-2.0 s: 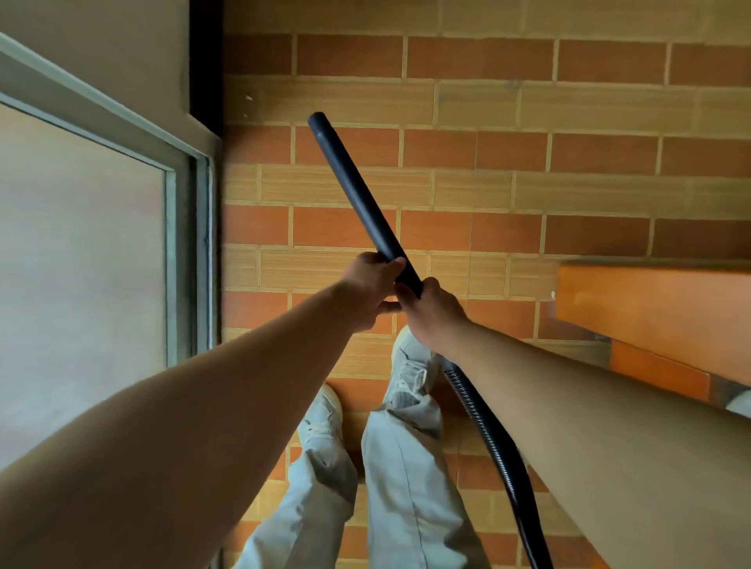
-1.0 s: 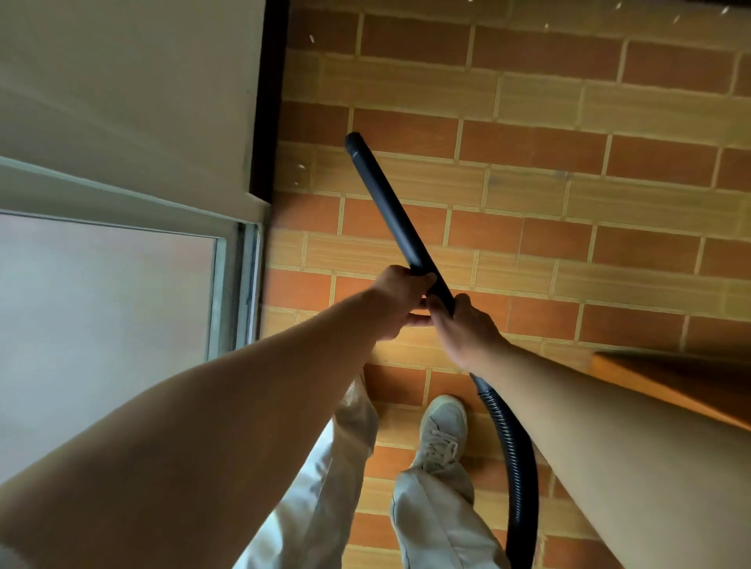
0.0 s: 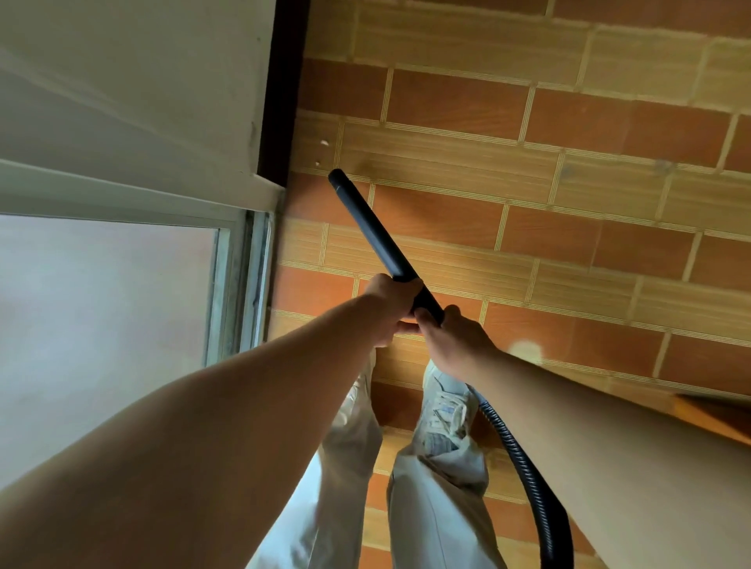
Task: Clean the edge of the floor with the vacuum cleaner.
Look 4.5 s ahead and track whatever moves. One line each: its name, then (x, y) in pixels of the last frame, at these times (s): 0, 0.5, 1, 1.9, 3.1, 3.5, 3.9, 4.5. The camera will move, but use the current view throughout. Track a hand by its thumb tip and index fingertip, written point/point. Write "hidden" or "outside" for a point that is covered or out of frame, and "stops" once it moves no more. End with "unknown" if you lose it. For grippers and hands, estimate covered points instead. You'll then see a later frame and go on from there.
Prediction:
black vacuum cleaner wand with ribbed hose: (387, 251) (371, 242) (380, 234) (352, 225) (360, 186) (367, 155) (384, 121) (405, 72)
left hand: (420, 284)/(421, 294) (399, 273)/(402, 282) (408, 266)/(410, 272) (384, 257)/(385, 264) (395, 215)/(399, 222) (404, 186)/(406, 198) (426, 153)/(426, 165) (439, 108)/(439, 119)
right hand: (425, 311)/(431, 318) (401, 292)/(419, 314) (417, 293)/(423, 293) (383, 278)/(405, 300) (400, 231)/(422, 249) (407, 200)/(431, 223) (432, 171)/(443, 192) (441, 128)/(444, 139)

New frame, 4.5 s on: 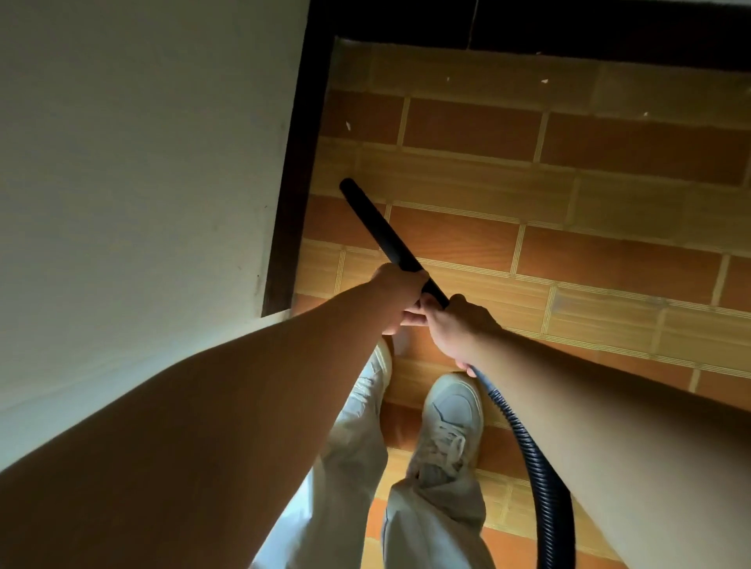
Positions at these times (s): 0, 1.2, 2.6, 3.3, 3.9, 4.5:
black vacuum cleaner wand with ribbed hose: (393, 248) (384, 176) (388, 102) (384, 103) (381, 133) (381, 208)
left hand: (425, 277)/(426, 284) (413, 202)/(413, 213) (411, 131)/(416, 133) (408, 131)/(413, 133) (405, 162)/(406, 164) (412, 234)/(411, 233)
right hand: (424, 308)/(430, 304) (407, 218)/(427, 243) (409, 139)/(424, 175) (406, 140)/(420, 175) (403, 167)/(421, 197) (411, 240)/(438, 260)

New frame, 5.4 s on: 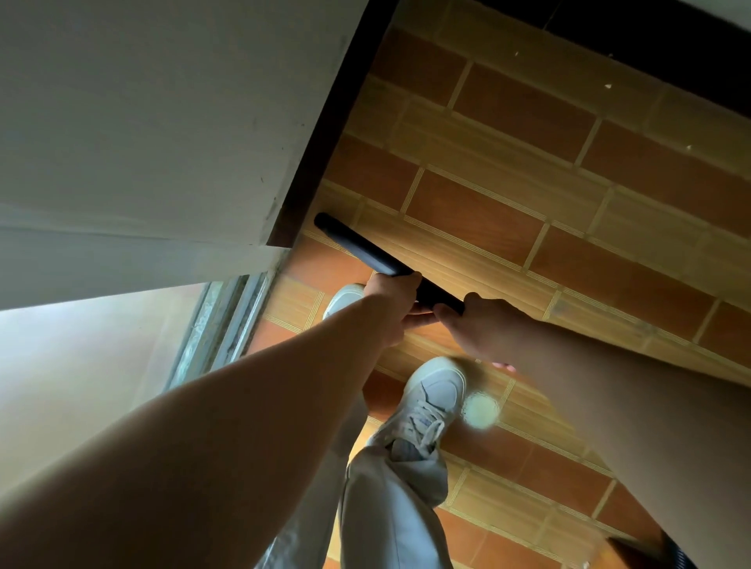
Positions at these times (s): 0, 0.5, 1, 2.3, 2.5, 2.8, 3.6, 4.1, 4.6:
black vacuum cleaner wand with ribbed hose: (383, 262) (378, 271) (399, 227) (460, 56) (467, 55) (482, 100) (548, 116) (588, 115) (606, 182)
left hand: (419, 280)/(419, 287) (413, 291)/(420, 297) (434, 247)/(438, 254) (475, 88)/(474, 74) (481, 89)/(482, 74) (494, 134)/(488, 111) (552, 156)/(544, 131) (583, 155)/(581, 134) (605, 224)/(597, 194)
right hand: (441, 303)/(466, 318) (434, 304)/(456, 312) (455, 265)/(471, 275) (474, 116)/(476, 139) (478, 114)/(478, 137) (486, 170)/(481, 173) (543, 179)/(529, 191) (575, 179)/(573, 180) (601, 245)/(588, 252)

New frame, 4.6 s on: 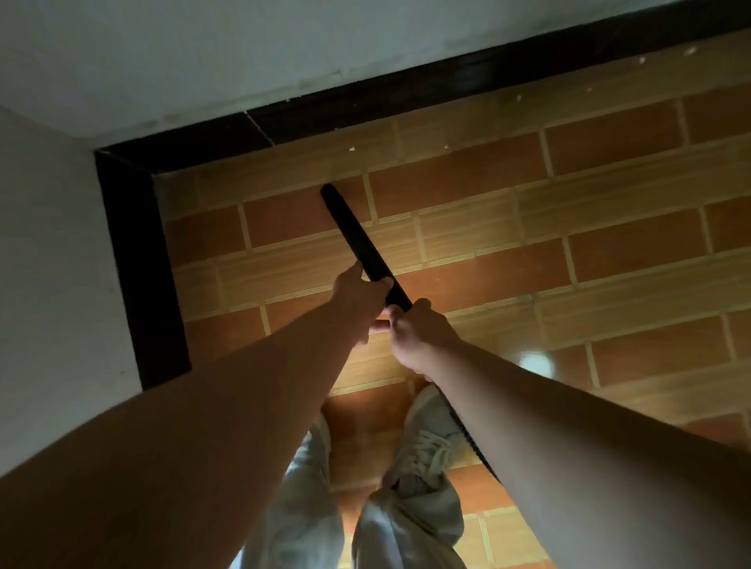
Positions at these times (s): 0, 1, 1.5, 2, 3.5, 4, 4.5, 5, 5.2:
black vacuum cleaner wand with ribbed hose: (368, 255) (380, 209) (399, 220) (474, 237) (473, 179) (519, 193) (565, 166) (550, 164) (541, 176)
left hand: (392, 285)/(378, 258) (397, 238)/(382, 209) (415, 250)/(392, 219) (487, 269)/(468, 232) (484, 213)/(466, 180) (535, 227)/(510, 195) (572, 200)/(550, 167) (557, 193)/(534, 161) (550, 207)/(526, 176)
right hand: (395, 311)/(397, 313) (393, 269)/(395, 265) (413, 275)/(418, 288) (483, 293)/(481, 308) (482, 237)/(481, 247) (535, 245)/(534, 269) (571, 220)/(554, 236) (557, 213)/(557, 234) (549, 226)/(544, 248)

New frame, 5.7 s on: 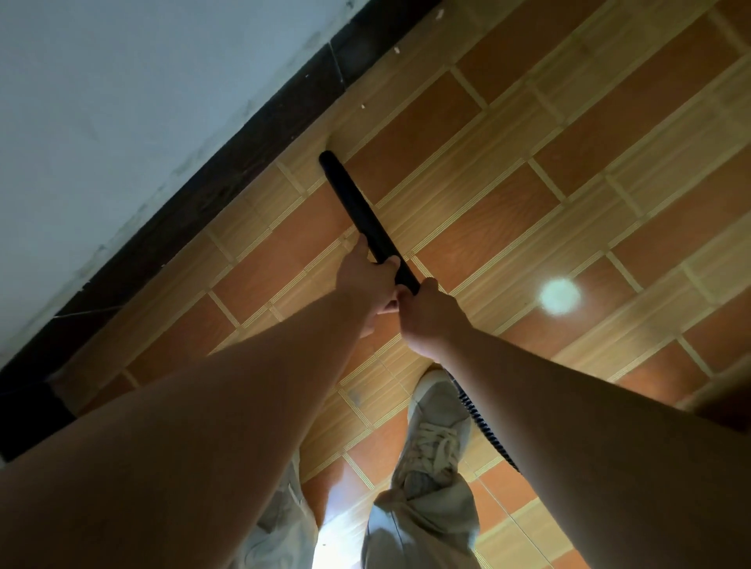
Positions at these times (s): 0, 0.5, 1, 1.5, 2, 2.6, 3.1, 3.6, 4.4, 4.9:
black vacuum cleaner wand with ribbed hose: (374, 233) (421, 194) (388, 189) (357, 200) (403, 171) (439, 129) (463, 104) (477, 87) (536, 70) (578, 41)
left hand: (395, 262)/(362, 232) (441, 224)/(408, 195) (402, 219)/(376, 188) (373, 229)/(352, 200) (420, 202)/(393, 172) (451, 161)/(433, 135) (472, 136)/(451, 107) (486, 122)/(463, 90) (540, 110)/(514, 74) (579, 86)/(549, 55)
right hand: (401, 283)/(414, 299) (447, 253)/(448, 271) (407, 239)/(408, 263) (381, 250)/(392, 274) (420, 237)/(420, 249) (459, 186)/(459, 210) (477, 161)/(476, 188) (484, 154)/(478, 178) (541, 151)/(540, 183) (584, 124)/(580, 146)

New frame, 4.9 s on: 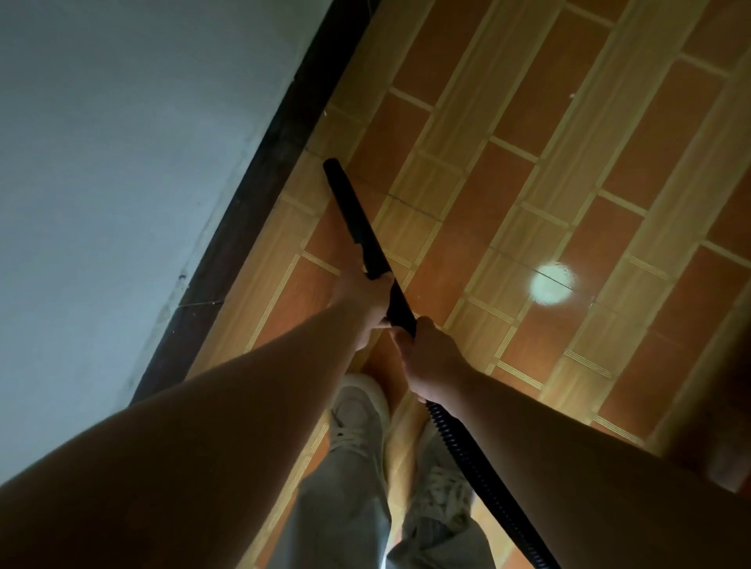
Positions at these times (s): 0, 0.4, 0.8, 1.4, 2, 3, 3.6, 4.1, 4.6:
black vacuum cleaner wand with ribbed hose: (370, 249) (359, 201) (358, 169) (369, 169) (393, 135) (385, 169) (335, 268) (307, 321) (373, 252)
left hand: (387, 279)/(360, 250) (373, 224)/(351, 198) (370, 195)/(345, 167) (380, 196)/(357, 168) (404, 165)/(382, 131) (401, 201)/(376, 167) (368, 300)/(357, 274) (340, 350)/(311, 313) (393, 287)/(371, 251)
right hand: (396, 323)/(405, 335) (374, 273)/(380, 292) (368, 244)/(373, 264) (378, 244)/(383, 263) (402, 208)/(405, 219) (398, 236)/(399, 249) (380, 323)/(380, 341) (351, 377)/(346, 395) (387, 316)/(384, 338)

